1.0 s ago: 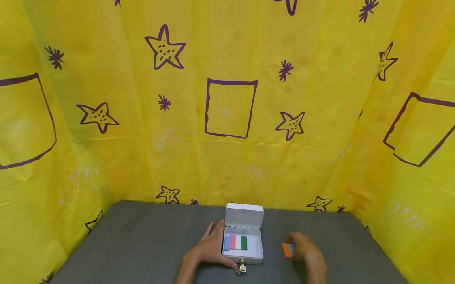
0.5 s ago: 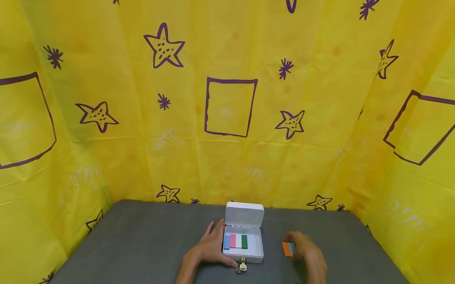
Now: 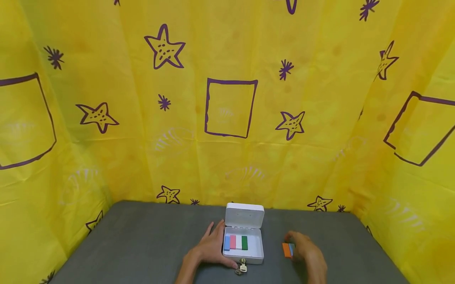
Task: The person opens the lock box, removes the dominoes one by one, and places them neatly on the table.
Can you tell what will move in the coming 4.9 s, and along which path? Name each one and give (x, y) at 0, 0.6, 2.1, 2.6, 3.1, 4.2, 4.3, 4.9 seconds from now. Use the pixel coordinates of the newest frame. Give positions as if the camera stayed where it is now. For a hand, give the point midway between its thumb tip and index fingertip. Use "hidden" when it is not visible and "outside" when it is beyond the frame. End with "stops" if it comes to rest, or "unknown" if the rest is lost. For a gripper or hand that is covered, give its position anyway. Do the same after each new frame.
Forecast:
right hand: (290, 254) (288, 255) (289, 255) (290, 256) (284, 246) (245, 241) (243, 243) (243, 247)

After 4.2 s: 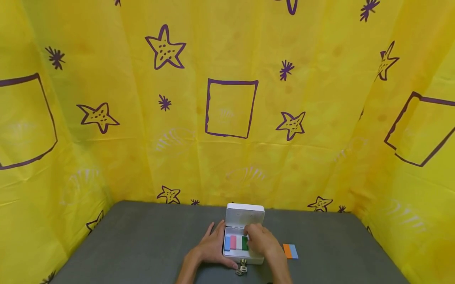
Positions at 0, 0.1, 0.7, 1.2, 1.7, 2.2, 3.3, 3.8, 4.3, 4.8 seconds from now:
green domino: (245, 243) (245, 243) (245, 242) (245, 243) (245, 243) (247, 241) (243, 229) (246, 228) (249, 228) (272, 226)
right hand: (245, 241) (244, 243) (243, 247) (244, 247) (244, 249) (246, 245) (241, 232) (243, 231) (246, 230) (270, 229)

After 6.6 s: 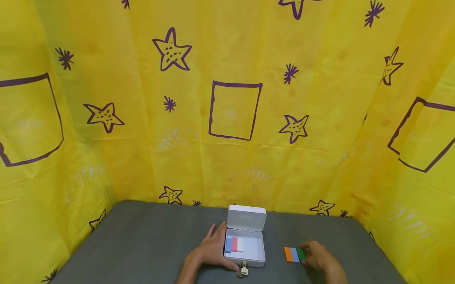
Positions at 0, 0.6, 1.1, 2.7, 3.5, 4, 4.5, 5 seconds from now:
right hand: (301, 259) (301, 259) (302, 260) (273, 241) (245, 244) (241, 245) (240, 248) (241, 250)

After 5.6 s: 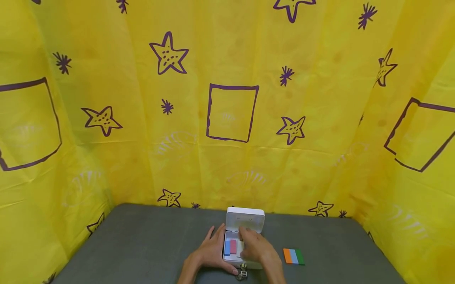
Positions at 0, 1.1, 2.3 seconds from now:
white domino: (240, 246) (236, 239) (248, 229)
right hand: (239, 250) (234, 240) (244, 233)

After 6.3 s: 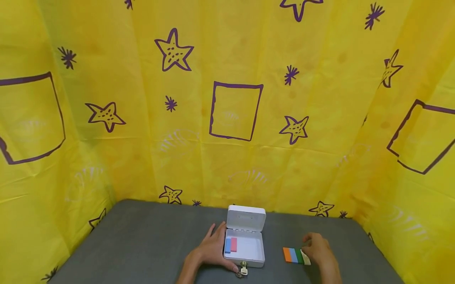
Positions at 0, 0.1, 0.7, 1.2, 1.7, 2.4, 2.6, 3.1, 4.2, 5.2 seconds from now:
pink domino: (234, 245) (234, 245) (234, 245) (234, 245) (234, 245) (233, 244) (234, 245) (236, 244) (238, 236) (240, 234)
right hand: (303, 252) (297, 247) (267, 237) (248, 239) (235, 244) (232, 248) (233, 250) (234, 248) (235, 237) (238, 234)

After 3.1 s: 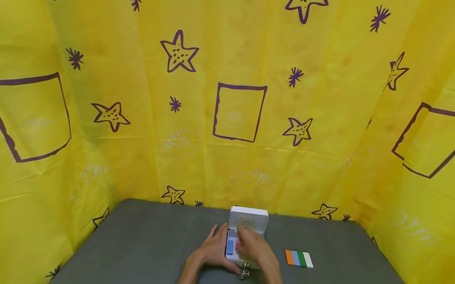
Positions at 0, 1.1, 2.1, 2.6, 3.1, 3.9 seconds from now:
pink domino: (238, 245) (240, 237) (242, 235) (244, 235) (246, 233) (251, 231)
right hand: (236, 249) (237, 238) (240, 235) (242, 235) (244, 235) (248, 232)

